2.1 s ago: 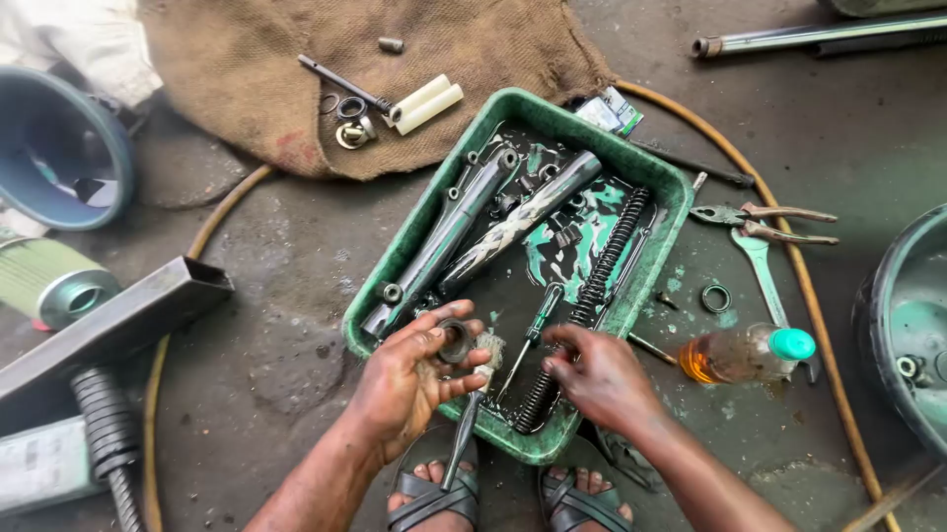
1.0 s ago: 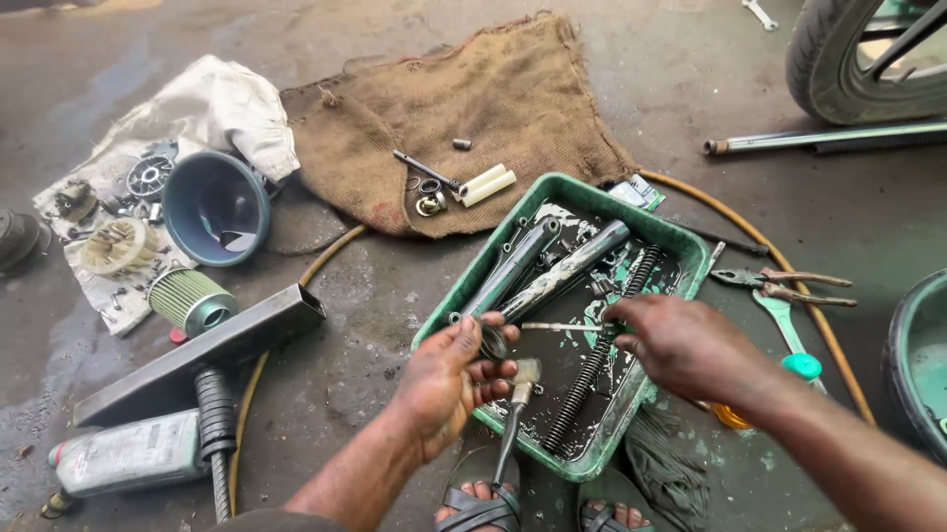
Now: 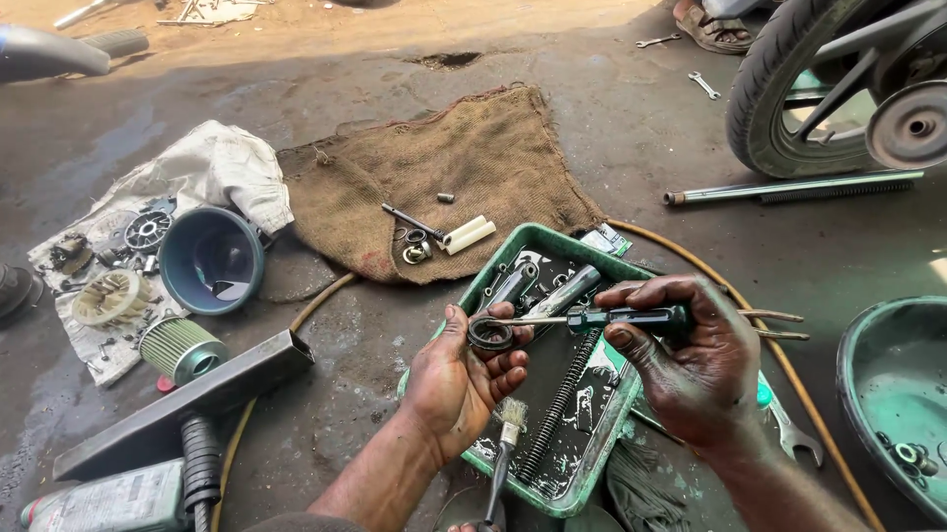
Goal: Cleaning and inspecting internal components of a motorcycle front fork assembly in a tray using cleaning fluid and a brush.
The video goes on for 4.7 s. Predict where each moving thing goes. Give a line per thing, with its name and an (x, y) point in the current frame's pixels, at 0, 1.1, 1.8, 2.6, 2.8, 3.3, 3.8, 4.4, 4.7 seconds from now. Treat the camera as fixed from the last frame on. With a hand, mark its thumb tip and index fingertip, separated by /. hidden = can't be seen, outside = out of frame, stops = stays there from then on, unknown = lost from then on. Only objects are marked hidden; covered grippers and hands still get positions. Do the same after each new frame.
black fork seal ring: (490, 334) (491, 338) (491, 339) (497, 358) (497, 367) (514, 403) (523, 419) (508, 384) (512, 384)
green-handled screwdriver: (583, 319) (581, 323) (605, 324) (608, 328) (605, 331) (601, 334) (594, 338) (618, 326) (608, 331)
left hand: (448, 306)/(508, 312) (455, 299)/(517, 323) (451, 299)/(513, 314) (477, 303)/(529, 352) (481, 305)/(525, 345) (517, 330)/(551, 409) (541, 349)/(559, 430) (511, 323)/(542, 381) (517, 330)/(542, 378)
right hand: (613, 335)/(635, 302) (592, 337)/(614, 271) (587, 333)/(594, 309) (604, 343)/(611, 312) (605, 347)/(610, 310) (611, 348)/(607, 311) (607, 352)/(584, 308) (608, 354)/(616, 301) (603, 357)/(608, 303)

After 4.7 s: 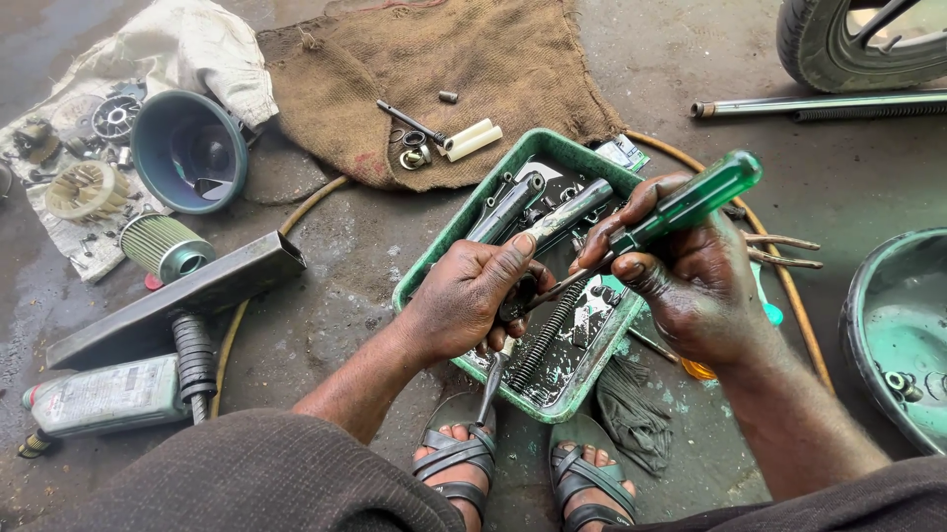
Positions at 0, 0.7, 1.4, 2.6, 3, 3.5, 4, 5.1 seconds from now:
black fork seal ring: (516, 300) (510, 275) (513, 277) (526, 241) (541, 250) (510, 246) stops
green-handled screwdriver: (630, 241) (649, 228) (609, 219) (601, 251) (642, 236) (673, 229) (651, 242) (640, 253)
left hand: (525, 242)/(548, 296) (517, 233)/(546, 264) (515, 227)/(544, 287) (535, 276)/(539, 207) (551, 275)/(562, 226) (485, 226)/(519, 211) (473, 217)/(532, 219) (460, 206)/(537, 215)
right hand: (623, 269)/(632, 210) (628, 247)/(658, 210) (587, 235)/(610, 203) (629, 242)/(605, 244) (632, 235)/(639, 220) (658, 232)/(683, 207) (618, 251)/(657, 222) (606, 261)/(648, 233)

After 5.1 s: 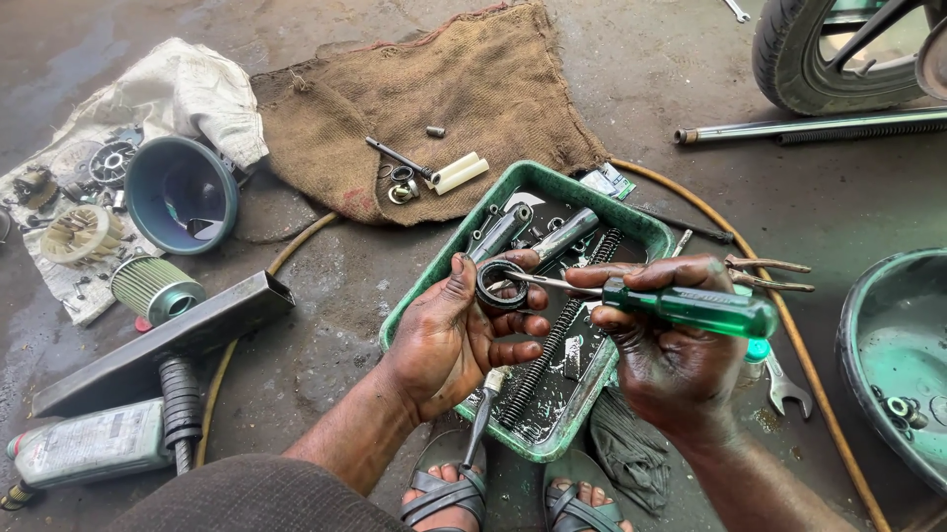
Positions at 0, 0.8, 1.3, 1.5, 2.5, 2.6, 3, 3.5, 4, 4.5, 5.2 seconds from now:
black fork seal ring: (502, 285) (500, 294) (507, 306) (502, 318) (490, 332) (494, 336) (500, 333) (499, 322) (511, 296) (445, 319) (477, 325)
green-handled screwdriver: (630, 299) (644, 297) (640, 280) (630, 286) (620, 313) (619, 313) (639, 302) (626, 305) (642, 295) (543, 329) (534, 321)
dark-handled cleaning brush: (484, 412) (484, 412) (484, 412) (484, 412) (484, 412) (484, 412) (484, 412) (484, 412) (484, 412) (484, 412) (506, 316)
left hand: (452, 253)/(530, 257) (455, 251)/(527, 261) (468, 255)/(541, 275) (475, 258)/(541, 294) (487, 270)/(530, 342) (492, 272)/(536, 348) (492, 267)/(547, 350) (477, 261)/(540, 323) (510, 317)/(524, 259) (466, 308)/(455, 309) (479, 334)/(483, 305)
right hand: (597, 306)/(636, 280) (620, 308)/(658, 278) (626, 295)/(653, 261) (620, 302)/(639, 268) (599, 341)/(631, 298) (604, 340)/(628, 296) (614, 327)/(648, 286) (618, 332)/(643, 289) (612, 311)/(644, 276) (546, 357)/(562, 336) (520, 383)/(510, 355)

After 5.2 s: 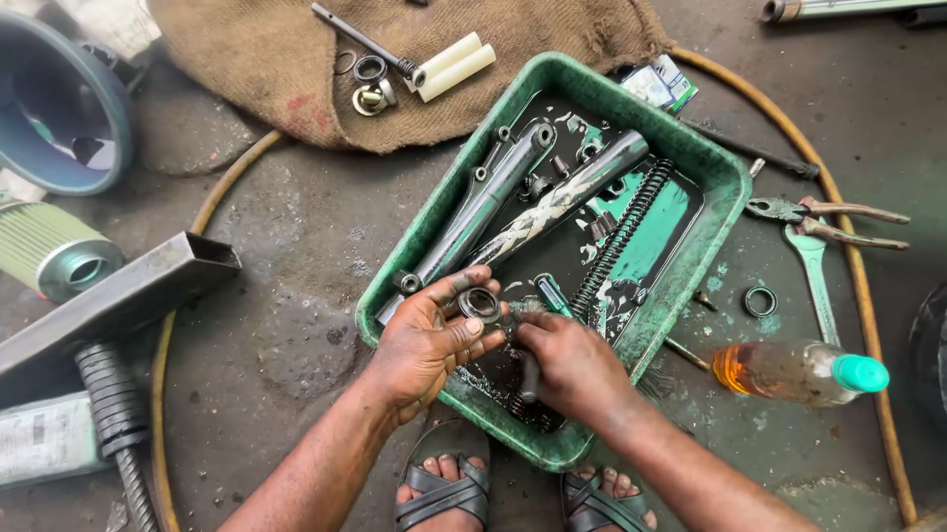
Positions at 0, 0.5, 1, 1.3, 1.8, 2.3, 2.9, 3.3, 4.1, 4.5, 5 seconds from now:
black fork seal ring: (478, 306) (515, 327) (486, 326) (490, 319) (479, 317) (479, 316) (477, 324) (484, 322) (467, 320) (467, 314) (492, 317)
dark-handled cleaning brush: (530, 362) (611, 328) (634, 370) (665, 365) (542, 374) (604, 338) (581, 329) (553, 376) (569, 338) (606, 330) (625, 341)
left hand: (481, 322)/(485, 275) (517, 350)/(522, 291) (506, 352)/(508, 283) (499, 349)/(509, 291) (478, 327)/(483, 274) (476, 319)/(492, 290) (485, 344)/(497, 304) (480, 335)/(493, 293) (480, 318)/(493, 313) (471, 322)/(473, 293) (505, 337)/(506, 298)
right hand: (531, 363)/(518, 329) (538, 324)/(529, 309) (520, 334)/(516, 317) (533, 338)/(530, 323) (522, 356)/(512, 330) (537, 331)/(527, 315) (523, 332)/(515, 312) (525, 362)/(524, 342) (531, 322)/(526, 297) (544, 320)/(536, 298) (550, 333)/(537, 314)

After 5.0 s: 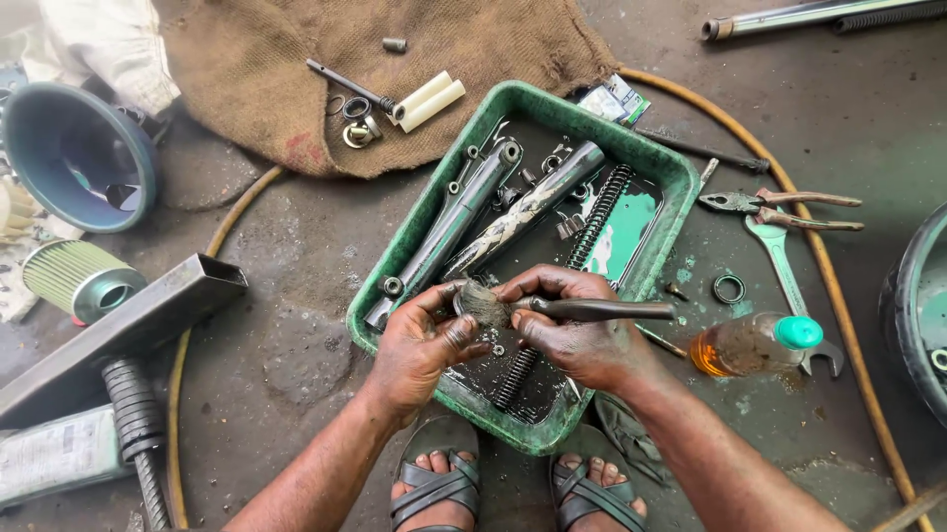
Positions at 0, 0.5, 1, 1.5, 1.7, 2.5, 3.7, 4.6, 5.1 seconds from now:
black fork seal ring: (463, 306) (471, 303) (439, 289) (443, 299) (448, 319) (446, 316) (475, 301) (493, 333) (502, 336)
green-handled screwdriver: (520, 295) (520, 295) (520, 295) (520, 295) (520, 295) (520, 295) (560, 268) (557, 266) (564, 240)
dark-handled cleaning brush: (562, 309) (571, 283) (541, 313) (572, 287) (529, 306) (544, 241) stops
left hand: (474, 323)/(476, 289) (484, 326)/(486, 275) (450, 309)/(447, 262) (453, 310)/(452, 270) (466, 325)/(476, 280) (471, 327)/(466, 300) (478, 323)/(485, 274) (479, 317)/(516, 323) (502, 340)/(521, 320)
right hand: (514, 317)/(502, 300) (490, 326)/(496, 314) (513, 317)/(513, 306) (524, 298)/(521, 287) (483, 321)/(477, 301) (513, 312)/(541, 282) (535, 285)/(557, 245) (519, 286)/(562, 233) (530, 265)/(557, 193)

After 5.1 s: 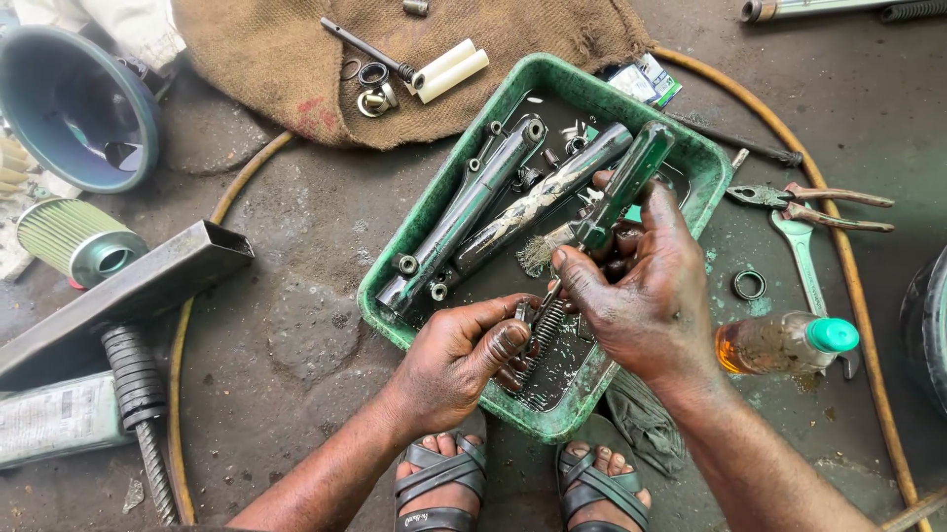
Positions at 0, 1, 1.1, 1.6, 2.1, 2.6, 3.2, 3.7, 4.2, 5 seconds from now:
black fork seal ring: (522, 325) (499, 312) (505, 312) (501, 308) (501, 317) (505, 325) (500, 309) (496, 302) (514, 309) (508, 315)
green-handled screwdriver: (595, 229) (627, 240) (622, 245) (625, 272) (604, 242) (592, 254) (615, 258) (665, 253) (616, 275) (600, 286)
left hand: (524, 329)/(541, 309) (496, 350)/(509, 277) (511, 353)/(515, 278) (504, 335)/(511, 272) (497, 347)/(511, 282) (478, 344)/(516, 291) (501, 345)/(502, 277) (501, 337)/(503, 269) (507, 339)/(526, 278) (499, 348)/(528, 281)
right hand: (560, 253)/(593, 179) (593, 241)/(635, 197) (585, 254)/(631, 206) (577, 280)/(650, 222) (562, 253)/(613, 200) (566, 256)/(592, 227) (579, 255)/(611, 229) (631, 244)/(676, 218) (566, 286)/(617, 241) (553, 283)/(615, 233)

